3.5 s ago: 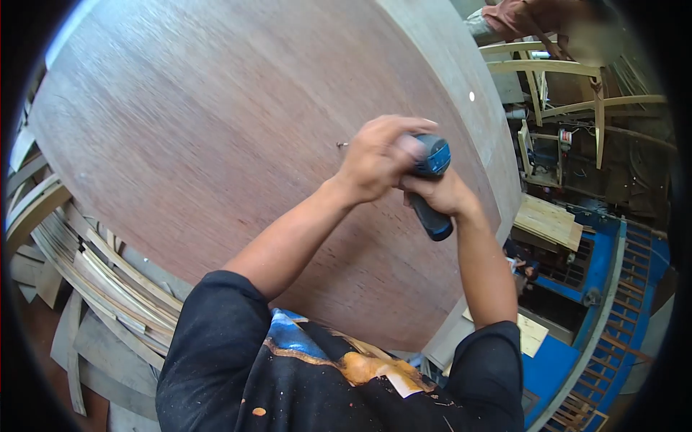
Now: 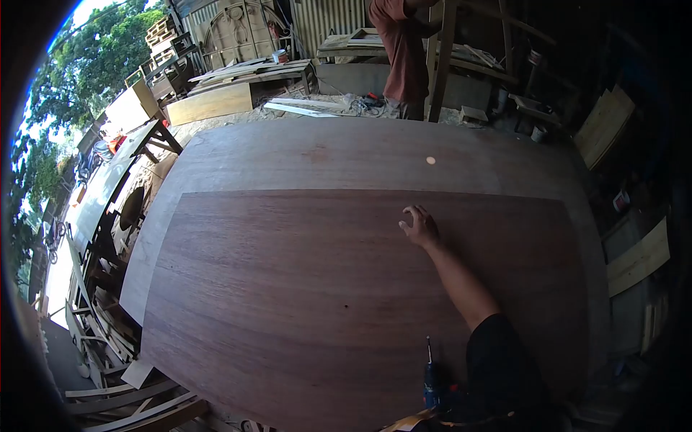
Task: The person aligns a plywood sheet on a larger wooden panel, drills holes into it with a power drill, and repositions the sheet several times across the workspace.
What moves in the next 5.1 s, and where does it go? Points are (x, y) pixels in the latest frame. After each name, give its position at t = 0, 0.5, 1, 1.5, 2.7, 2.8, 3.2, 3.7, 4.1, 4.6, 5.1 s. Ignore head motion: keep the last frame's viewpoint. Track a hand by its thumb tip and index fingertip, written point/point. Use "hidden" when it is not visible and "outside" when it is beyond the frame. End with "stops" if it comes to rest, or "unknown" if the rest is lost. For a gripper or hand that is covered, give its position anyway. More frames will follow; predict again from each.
left hand: (334, 430)/outside (312, 422)/(309, 424) (475, 345)/(469, 349) (459, 368)/(459, 374) (563, 204)/(554, 202) (564, 203)/(555, 200) (561, 222)/(561, 210) (454, 342)/(447, 332) (276, 430)/(263, 429) (276, 430)/(276, 423) (163, 370)/(165, 373)
right hand: (402, 223)/(407, 212) (583, 323)/(584, 322) (572, 377)/(568, 383) (577, 378)/(571, 385) (570, 387)/(570, 390) (572, 384)/(570, 388) (567, 388)/(571, 385) (577, 378)/(572, 386) (589, 343)/(591, 342) (482, 293)/(486, 285) (390, 322)/(392, 317)

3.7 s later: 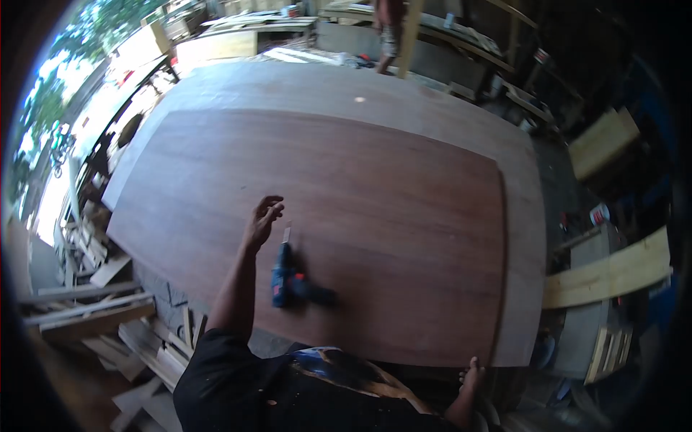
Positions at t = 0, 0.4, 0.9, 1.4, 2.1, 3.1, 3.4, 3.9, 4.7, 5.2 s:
left hand: (280, 205)/(282, 199) (170, 282)/(164, 284) (172, 285)/(176, 283) (118, 242)/(120, 248) (116, 234)/(116, 238) (113, 229)/(112, 233) (115, 233)/(114, 237) (133, 216)/(131, 212) (164, 217)/(168, 213) (157, 209)/(161, 206)
right hand: (476, 357)/(470, 365) (492, 314)/(496, 316) (316, 172)/(321, 167) (259, 195)/(261, 191) (170, 147)/(172, 146) (165, 118)/(171, 109) (140, 165)/(146, 153) (203, 188)/(212, 182) (222, 307)/(227, 304) (222, 311)/(231, 311)

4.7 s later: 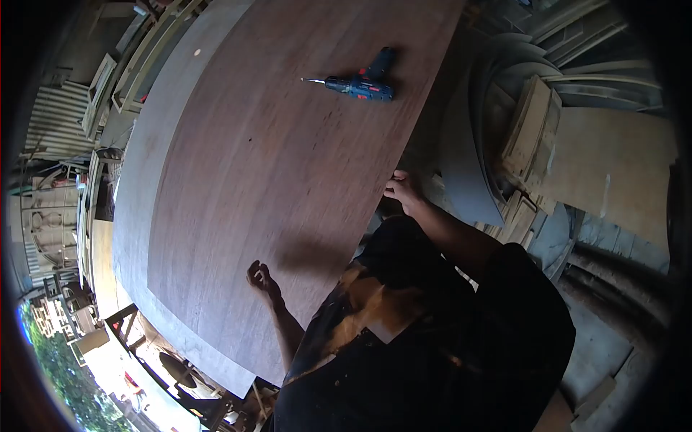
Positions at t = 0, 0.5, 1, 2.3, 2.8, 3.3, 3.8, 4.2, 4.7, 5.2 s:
left hand: (262, 264)/(257, 260) (251, 277)/(247, 273) (208, 174)/(207, 173) (193, 97)/(187, 101) (230, 150)/(223, 148) (354, 272)/(351, 265) (384, 257)/(385, 252) (339, 296)/(339, 282) (322, 305)/(320, 296) (335, 301)/(338, 295)
right hand: (385, 183)/(381, 177) (391, 178)/(391, 170) (398, 156)/(398, 162) (402, 173)/(416, 175) (397, 156)/(401, 157) (393, 151)/(398, 153) (358, 207)/(337, 194) (377, 208)/(332, 198) (381, 210)/(336, 197) (381, 207)/(335, 189)

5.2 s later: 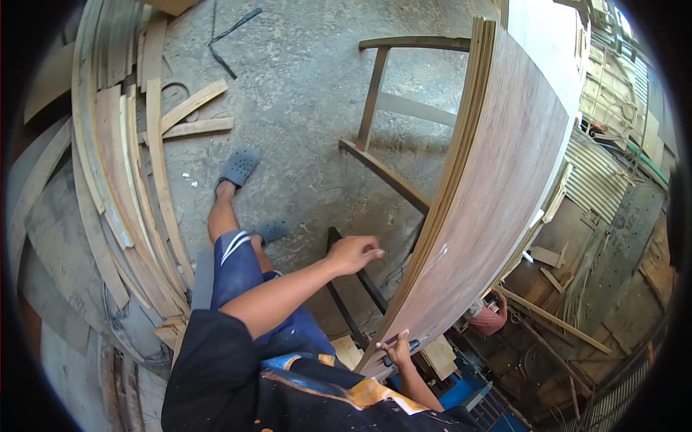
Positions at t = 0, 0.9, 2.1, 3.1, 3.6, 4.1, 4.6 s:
left hand: (380, 255)/(374, 252) (371, 189)/(365, 191) (362, 386)/(363, 381) (356, 368)/(360, 372) (358, 367)/(359, 372) (360, 373)/(362, 376) (334, 341)/(331, 334)
right hand: (377, 345)/(408, 329) (374, 346)/(405, 330) (336, 369)/(339, 366) (355, 383)/(349, 390) (355, 381)/(353, 385) (358, 381)/(359, 384) (333, 360)/(334, 360)

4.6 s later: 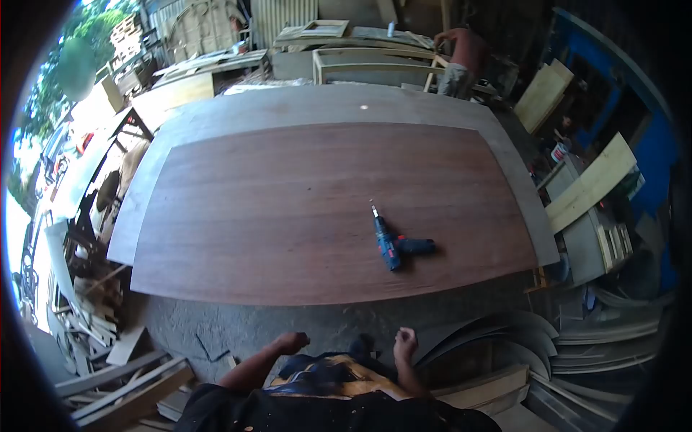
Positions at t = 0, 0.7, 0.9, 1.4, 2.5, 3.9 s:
reddish-brown plywood sheet: (314, 200) (314, 200) (253, 215) (238, 203) (178, 225) (207, 224)
left hand: (307, 346)/(307, 344) (207, 339)/(216, 342) (174, 310)/(183, 310) (168, 285)/(177, 290) (117, 288)/(125, 292) (115, 275)/(124, 287)
right hand: (400, 331)/(401, 329) (381, 295)/(380, 302) (358, 287)/(364, 290) (368, 283)/(375, 288) (245, 342)/(256, 340) (258, 339)/(264, 352)

